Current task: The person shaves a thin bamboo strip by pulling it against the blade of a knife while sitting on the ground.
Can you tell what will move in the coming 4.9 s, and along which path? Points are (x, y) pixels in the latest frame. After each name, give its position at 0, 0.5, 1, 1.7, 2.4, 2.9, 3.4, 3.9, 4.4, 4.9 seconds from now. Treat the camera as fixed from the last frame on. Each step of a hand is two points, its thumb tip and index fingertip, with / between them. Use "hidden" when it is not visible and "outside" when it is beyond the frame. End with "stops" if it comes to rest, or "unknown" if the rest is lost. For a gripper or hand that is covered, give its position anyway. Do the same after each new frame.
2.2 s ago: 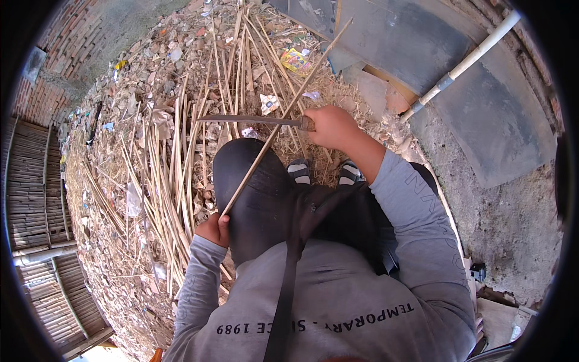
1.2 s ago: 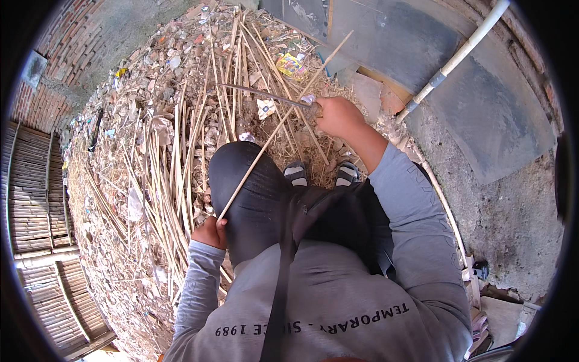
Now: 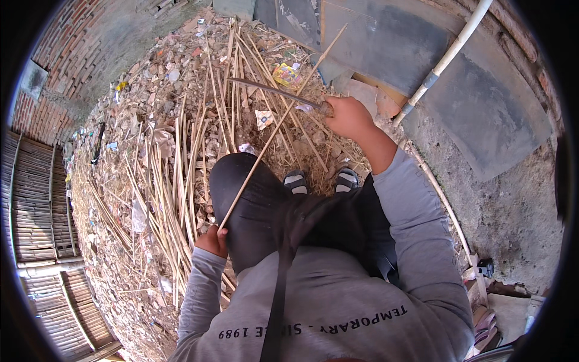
long knife with wooden handle: (284, 93) (296, 72) (272, 125) (265, 123) (265, 114) (288, 90) (294, 87) (271, 115) (285, 104) (306, 79)
thin bamboo strip: (269, 142) (272, 137) (277, 151) (273, 147) (270, 146) (274, 141) (275, 148) (271, 147) (276, 148) (277, 148)
right hand: (330, 120)/(328, 107) (331, 110)/(335, 98) (328, 133)/(325, 123) (323, 128)/(323, 119) (322, 127)/(321, 117) (332, 117)/(331, 106) (331, 116)/(331, 106) (329, 125)/(328, 115) (329, 126)/(328, 117) (339, 113)/(341, 106)

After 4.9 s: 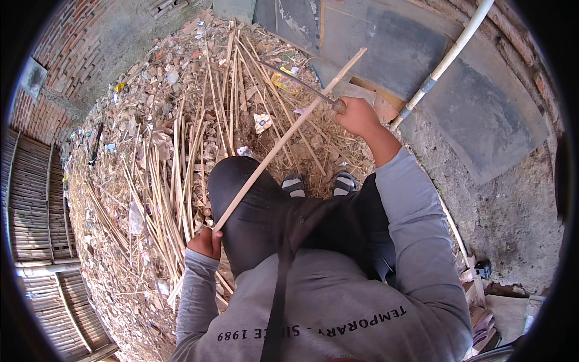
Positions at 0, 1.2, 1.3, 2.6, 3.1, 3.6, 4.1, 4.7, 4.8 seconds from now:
long knife with wooden handle: (302, 84) (303, 84) (269, 113) (261, 144) (259, 148) (274, 122) (257, 138) (279, 115) (266, 128)
thin bamboo strip: (273, 153) (273, 153) (268, 156) (263, 158) (261, 162) (273, 159) (271, 159) (272, 154) (270, 154)
right hand: (335, 118)/(336, 110) (333, 119)/(333, 111) (324, 128)/(323, 118) (313, 149)/(312, 141) (306, 161)/(304, 149) (316, 149)/(315, 141) (309, 155)/(310, 147) (318, 144)/(318, 135) (314, 149)/(313, 141)

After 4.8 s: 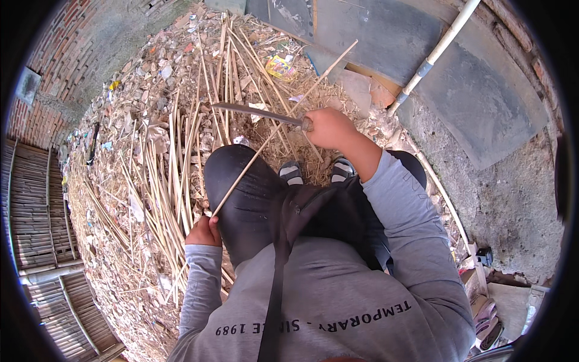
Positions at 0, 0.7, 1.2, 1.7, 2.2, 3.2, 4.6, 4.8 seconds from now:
long knife with wooden handle: (263, 113) (257, 126) (315, 78) (330, 73) (336, 77) (336, 68) (394, 124) (387, 134)
thin bamboo strip: (268, 140) (272, 142) (285, 141) (290, 140) (293, 147) (296, 141) (277, 121) (278, 120)
right hand: (312, 134)/(311, 126) (314, 138)/(310, 124) (353, 104)/(352, 98) (374, 103)/(373, 93) (377, 105)/(379, 97) (367, 100)/(375, 95) (413, 176)/(415, 165) (416, 183)/(418, 167)

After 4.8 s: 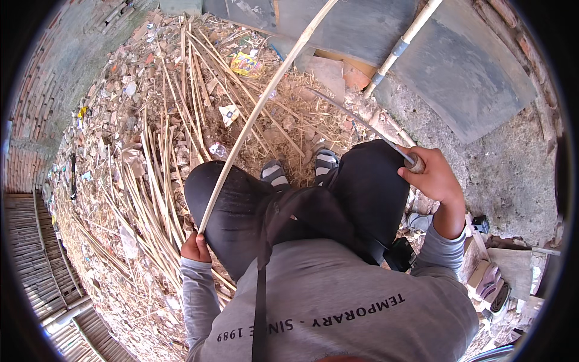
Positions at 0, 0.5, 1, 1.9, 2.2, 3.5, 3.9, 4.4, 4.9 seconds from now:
long knife with wooden handle: (367, 125) (336, 140) (247, 122) (228, 144) (225, 153) (217, 124) (245, 97) (234, 95) (226, 141)
thin bamboo strip: (249, 125) (249, 126) (229, 131) (235, 146) (234, 149) stops
left hand: (200, 233)/(201, 241) (201, 231)/(202, 240) (200, 233)/(205, 243) (198, 241)/(194, 246) (203, 246)/(197, 253) (203, 244)/(199, 255) (202, 243)/(198, 256) stops
right hand: (404, 173)/(404, 155) (387, 175)/(387, 154) (312, 138)/(318, 122) (284, 144)/(278, 134) (283, 146)/(279, 136) (280, 130)/(279, 122) (290, 118)/(288, 110) (287, 116)/(288, 105) (285, 136)/(281, 123)

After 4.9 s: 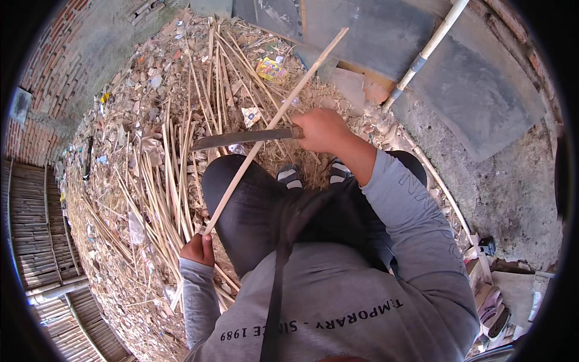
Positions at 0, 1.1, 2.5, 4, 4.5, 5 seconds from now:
long knife with wooden handle: (248, 137) (236, 146) (256, 110) (246, 125) (256, 113) (260, 100)
right hand: (305, 138)/(302, 126) (293, 150)/(290, 142) (303, 132)/(301, 122) (303, 134)/(299, 126) (303, 134)/(304, 126) (308, 122)/(305, 116)

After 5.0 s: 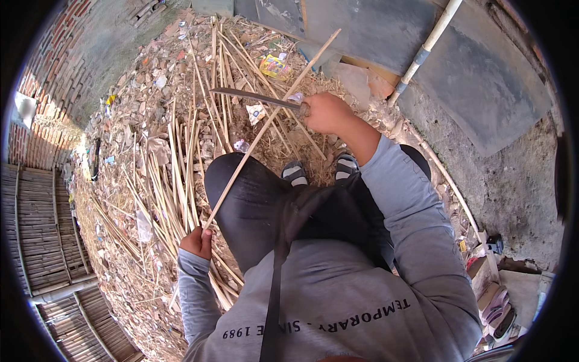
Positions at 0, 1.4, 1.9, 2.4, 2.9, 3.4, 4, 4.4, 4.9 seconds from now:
long knife with wooden handle: (261, 98) (271, 86) (255, 109) (302, 53) (290, 64) (265, 76) (267, 107) (255, 116) (247, 134)
thin bamboo strip: (252, 147) (257, 144) (258, 144) (253, 151) (257, 163) (257, 168) (247, 175) stops
left hand: (210, 228)/(203, 240) (210, 226)/(204, 238) (210, 228)/(204, 240) (201, 237)/(194, 247) (202, 241)/(189, 238) (226, 219)/(216, 216) (220, 215)/(213, 226) stops
right hand: (311, 118)/(308, 113) (316, 113)/(315, 106) (308, 123)/(306, 112) (303, 96)/(304, 92) (299, 109)/(299, 106) (279, 126)/(281, 124) (308, 131)/(308, 123) (301, 138)/(299, 130) (300, 141)/(298, 135)

